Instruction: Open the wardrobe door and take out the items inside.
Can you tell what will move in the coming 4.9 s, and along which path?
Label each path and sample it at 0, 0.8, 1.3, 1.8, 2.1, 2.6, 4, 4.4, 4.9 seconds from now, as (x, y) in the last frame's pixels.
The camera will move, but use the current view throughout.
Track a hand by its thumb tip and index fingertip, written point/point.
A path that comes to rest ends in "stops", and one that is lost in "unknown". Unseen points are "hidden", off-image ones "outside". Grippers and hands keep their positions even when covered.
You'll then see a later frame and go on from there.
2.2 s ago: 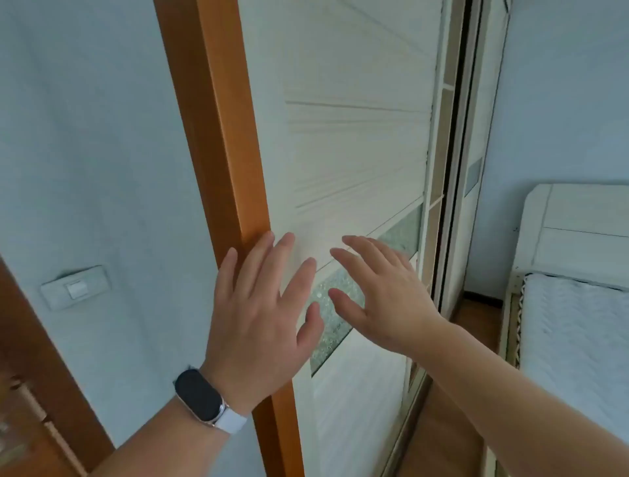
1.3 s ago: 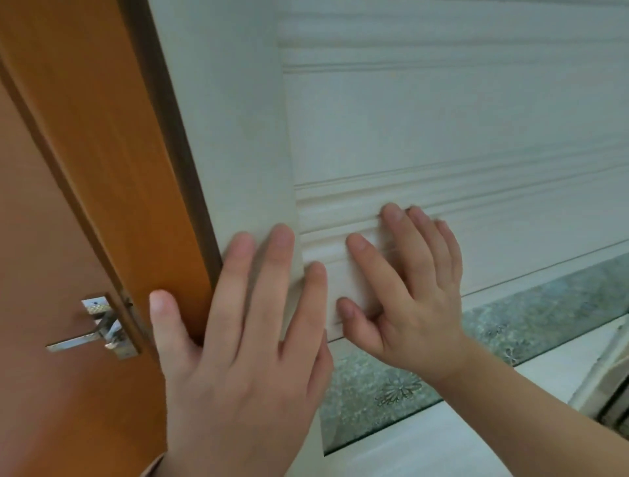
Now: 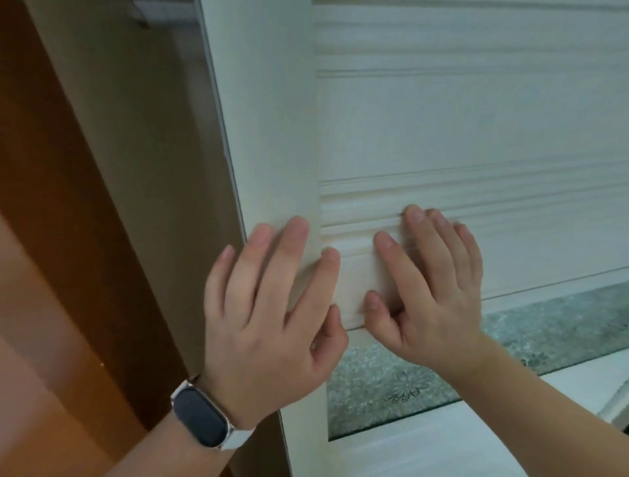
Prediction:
white sliding wardrobe door: (462, 167) outside outside outside outside outside outside outside outside
left hand: (326, 300)/(324, 246) (455, 270)/(463, 221) (494, 262)/(498, 221) (498, 263)/(504, 223) (518, 258)/(523, 219) (567, 248)/(573, 210) outside outside outside
right hand: (375, 281)/(385, 223) (493, 259)/(512, 209) (509, 248)/(524, 203) (515, 249)/(529, 204) (535, 243)/(549, 200) (584, 235)/(597, 193) outside outside outside

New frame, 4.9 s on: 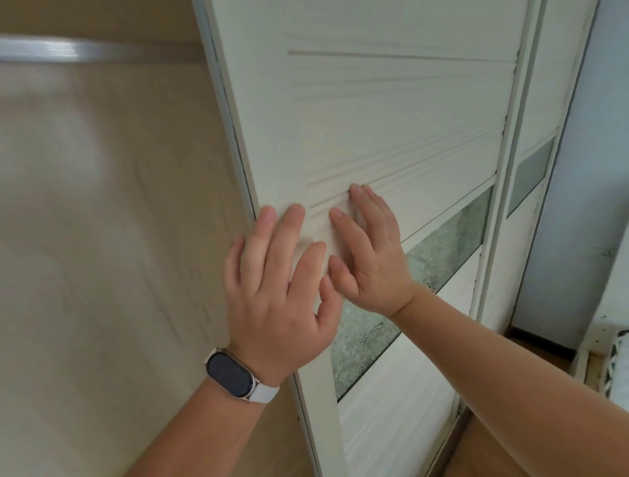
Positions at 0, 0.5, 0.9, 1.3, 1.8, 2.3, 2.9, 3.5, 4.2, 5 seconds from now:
white sliding wardrobe door: (408, 148) outside stops
left hand: (319, 266)/(315, 243) (211, 357)/(210, 310) outside/(78, 415) outside outside outside outside outside outside outside
right hand: (330, 245)/(334, 203) (295, 317)/(300, 267) (142, 441)/(156, 386) outside/(117, 457) outside outside outside outside outside outside

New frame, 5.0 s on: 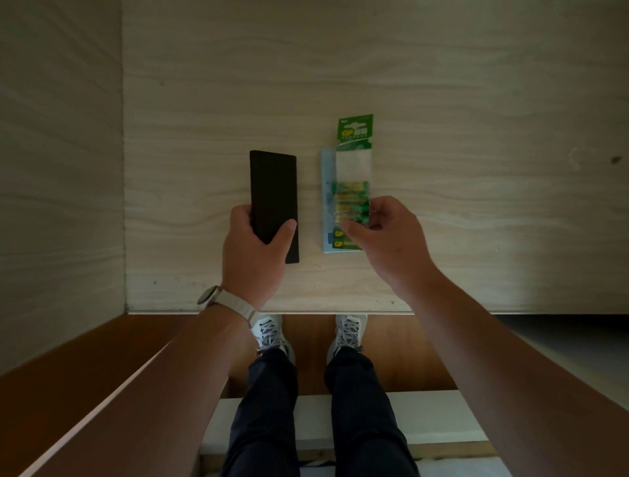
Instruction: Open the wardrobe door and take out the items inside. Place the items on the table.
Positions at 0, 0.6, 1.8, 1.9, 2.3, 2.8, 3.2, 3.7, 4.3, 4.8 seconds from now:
black screwdriver tool box: (274, 206) (274, 208) (267, 217) (264, 217) (255, 219) (221, 208) hidden hidden hidden hidden
light blue box: (329, 201) (329, 201) (319, 200) (318, 201) (341, 194) (400, 152) hidden hidden hidden hidden
green battery pack: (353, 181) (351, 185) (326, 182) (323, 183) (335, 176) (405, 111) hidden hidden hidden hidden
left hand: (289, 218)/(263, 208) (289, 220)/(262, 209) (282, 229)/(256, 220) (279, 229)/(253, 220) (271, 233)/(242, 223) (241, 243)/(191, 216) unknown
right hand: (341, 222)/(355, 217) (343, 236)/(363, 212) (311, 240)/(341, 203) (313, 242)/(341, 207) (321, 242)/(352, 212) (344, 257)/(418, 202) unknown

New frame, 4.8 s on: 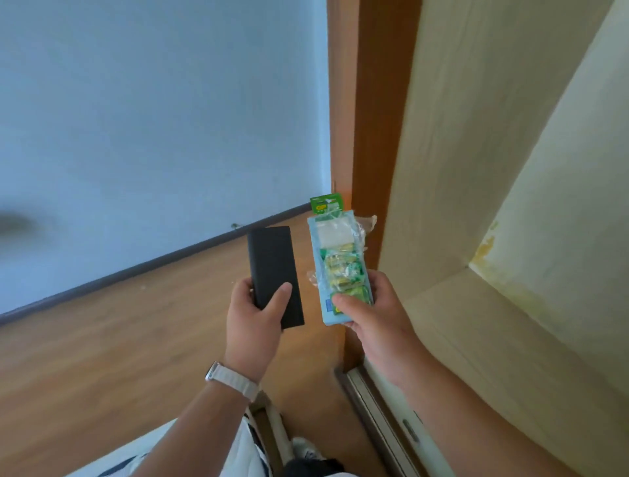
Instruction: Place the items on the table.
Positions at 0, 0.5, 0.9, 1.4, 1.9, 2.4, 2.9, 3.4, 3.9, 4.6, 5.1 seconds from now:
black screwdriver tool box: (275, 276) (168, 237) (111, 219) (9, 263) (13, 210) outside outside outside outside outside outside
light blue box: (340, 268) (221, 210) (166, 191) (61, 209) (51, 175) (31, 156) outside outside outside outside outside
green battery pack: (340, 254) (217, 199) (161, 182) (50, 200) (42, 167) (22, 148) outside outside outside outside outside
left hand: (285, 283)/(269, 279) (176, 240)/(165, 242) (122, 221)/(109, 223) (23, 260)/(6, 266) (23, 209)/(11, 213) (4, 189)/outside outside outside outside outside outside
right hand: (332, 301)/(343, 276) (213, 232)/(228, 219) (162, 210)/(174, 199) (63, 219)/(74, 216) (62, 177)/(61, 181) (44, 158)/(40, 163) outside outside outside outside outside

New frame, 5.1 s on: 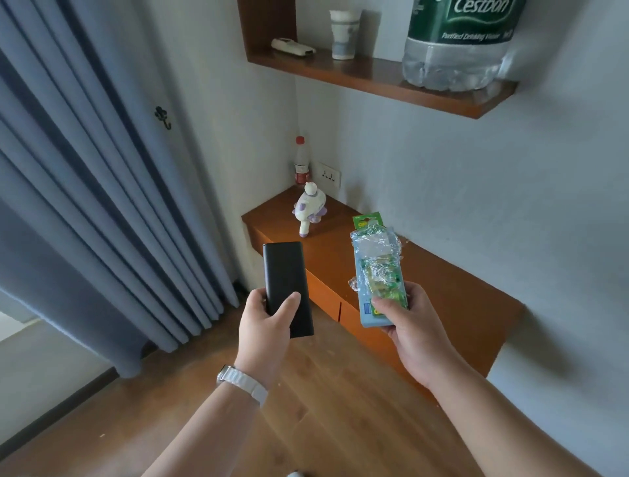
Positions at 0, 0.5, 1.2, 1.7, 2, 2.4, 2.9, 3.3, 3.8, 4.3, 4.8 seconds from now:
black screwdriver tool box: (288, 289) (285, 251) (331, 211) (356, 220) (360, 222) (354, 221) (359, 225) (359, 227) (363, 232) (366, 236) (365, 236)
light blue box: (378, 277) (344, 229) (378, 193) (389, 201) (383, 216) (379, 220) (379, 225) (382, 232) stops
green battery pack: (379, 264) (358, 230) (381, 205) (396, 219) (390, 233) (385, 236) (386, 241) (390, 240) (406, 248) (412, 264) (411, 264)
left hand: (293, 291)/(282, 290) (288, 251)/(281, 252) (334, 211)/(326, 213) (357, 221)/(352, 220) (361, 224)/(358, 222) (355, 223)/(353, 220) (360, 226)/(358, 224) (360, 226)/(357, 226) (364, 232)/(361, 231) (368, 236)/(364, 235) (367, 236)/(364, 235)
right hand: (371, 302)/(380, 283) (354, 263)/(365, 255) (370, 232)/(383, 231) (381, 250)/(394, 250) (373, 260)/(389, 265) (372, 262)/(382, 267) (379, 267)/(386, 275) (384, 271)/(389, 272) (395, 280)/(404, 280) (403, 294)/(411, 301) (404, 293)/(416, 303)

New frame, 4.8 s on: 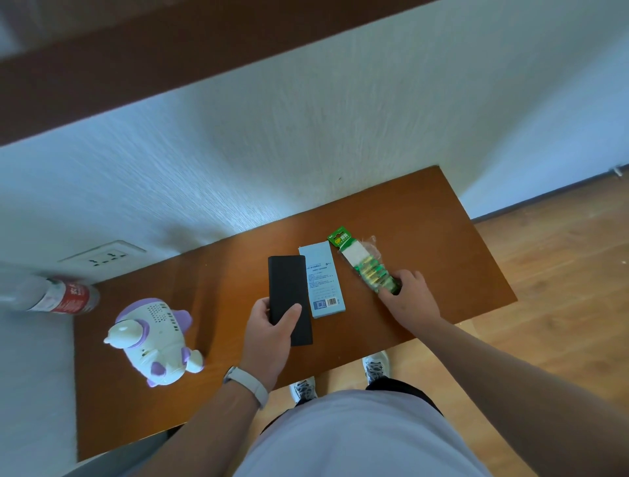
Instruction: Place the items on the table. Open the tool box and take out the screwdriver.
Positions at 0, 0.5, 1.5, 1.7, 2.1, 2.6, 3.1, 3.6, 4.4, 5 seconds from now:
black screwdriver tool box: (290, 299) (308, 277) (299, 294) (301, 291) (312, 306) (298, 286) (286, 276) (288, 271) (287, 269) (271, 267)
green battery pack: (363, 261) (330, 253) stops
left hand: (294, 300)/(283, 297) (316, 280)/(303, 274) (291, 283)/(293, 280) (294, 283)/(295, 276) (271, 252)/(274, 247) (255, 253)/(261, 254) (236, 257)/(241, 251) (233, 257)/(238, 249) (246, 250)/(245, 235) (230, 245)/(237, 232)
right hand: (380, 286)/(391, 276) (354, 263)/(349, 264) (303, 273)/(299, 259) (302, 273)/(297, 255) (299, 277)/(280, 276) (317, 268)/(320, 267) (321, 281)/(330, 273) (330, 273)/(338, 268) (320, 296)/(322, 286) (305, 291)/(308, 288)

